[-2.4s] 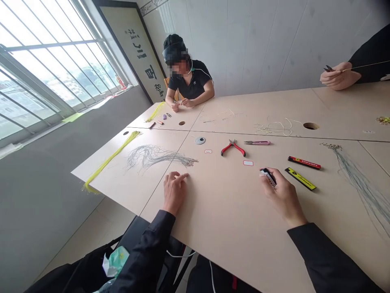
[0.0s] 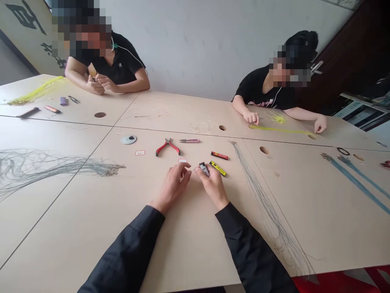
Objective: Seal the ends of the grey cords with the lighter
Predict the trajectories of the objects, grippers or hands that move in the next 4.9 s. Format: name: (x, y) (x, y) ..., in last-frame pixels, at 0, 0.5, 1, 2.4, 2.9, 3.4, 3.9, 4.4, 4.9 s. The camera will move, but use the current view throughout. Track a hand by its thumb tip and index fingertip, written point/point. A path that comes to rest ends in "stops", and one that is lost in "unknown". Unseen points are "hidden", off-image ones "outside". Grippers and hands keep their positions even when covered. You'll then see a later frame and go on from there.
white and black lighter: (204, 169) (214, 167) (206, 170) (203, 172) stops
thin grey cord: (191, 169) (185, 174) (191, 173) (192, 175) (193, 175) (194, 177) stops
left hand: (188, 172)/(189, 170) (190, 170)/(192, 168) (194, 173)/(192, 178) (194, 174)/(193, 178) stops
right hand: (196, 168)/(199, 174) (206, 165)/(209, 170) (197, 170)/(197, 174) (196, 173)/(199, 178) (196, 174)/(199, 178) (196, 175)/(201, 181) stops

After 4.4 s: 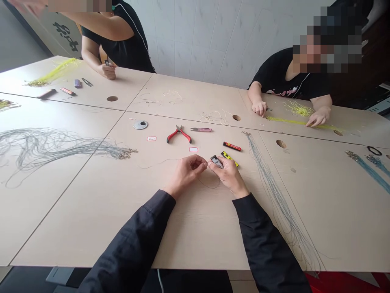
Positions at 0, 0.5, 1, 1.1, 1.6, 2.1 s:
right hand: (208, 161)/(211, 167) (209, 161)/(214, 167) (209, 164)/(217, 169) (209, 163)/(217, 169) (210, 159)/(213, 166) (211, 158)/(216, 173)

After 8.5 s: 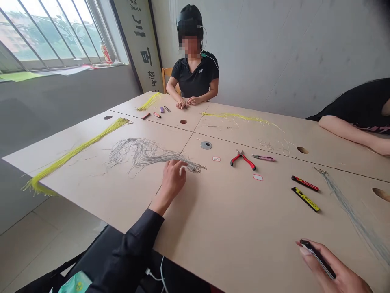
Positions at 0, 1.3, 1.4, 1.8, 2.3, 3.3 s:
left hand: (183, 168)/(189, 165) (193, 161)/(199, 161) (193, 162)/(199, 161) (191, 161)/(198, 160) (192, 164)/(199, 160) (187, 160)/(196, 158)

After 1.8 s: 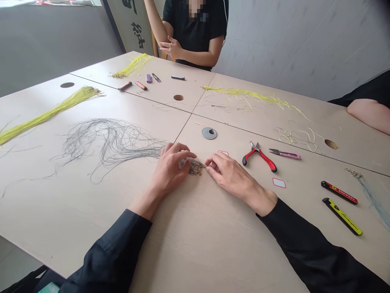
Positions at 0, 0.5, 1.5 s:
right hand: (210, 166)/(208, 166) (207, 167)/(204, 168) (203, 170)/(203, 172)

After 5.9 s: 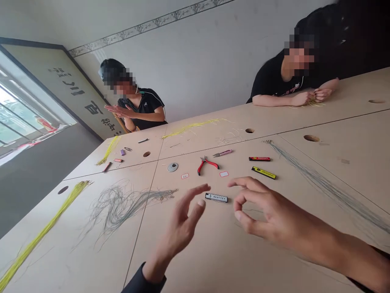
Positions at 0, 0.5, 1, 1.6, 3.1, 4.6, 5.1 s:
white and black lighter: (216, 198) (213, 196) (242, 163) (244, 157) stops
yellow and black lighter: (264, 173) (264, 173) (264, 173) (251, 172) (253, 177) stops
thin grey cord: hidden (231, 250) (238, 249) (246, 248) (249, 250) stops
left hand: (195, 195)/(199, 186) (181, 204)/(181, 208) unknown
right hand: (242, 211)/(246, 214) (218, 195)/(216, 193) (245, 169)/(246, 169) (249, 169)/(248, 165) (245, 176)/(245, 181) (245, 178)/(250, 187) (244, 179)/(249, 186)

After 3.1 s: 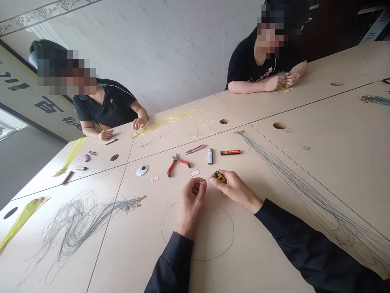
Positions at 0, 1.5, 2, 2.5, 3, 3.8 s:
yellow and black lighter: (220, 177) (219, 178) (220, 178) (212, 176) (214, 181) (211, 181)

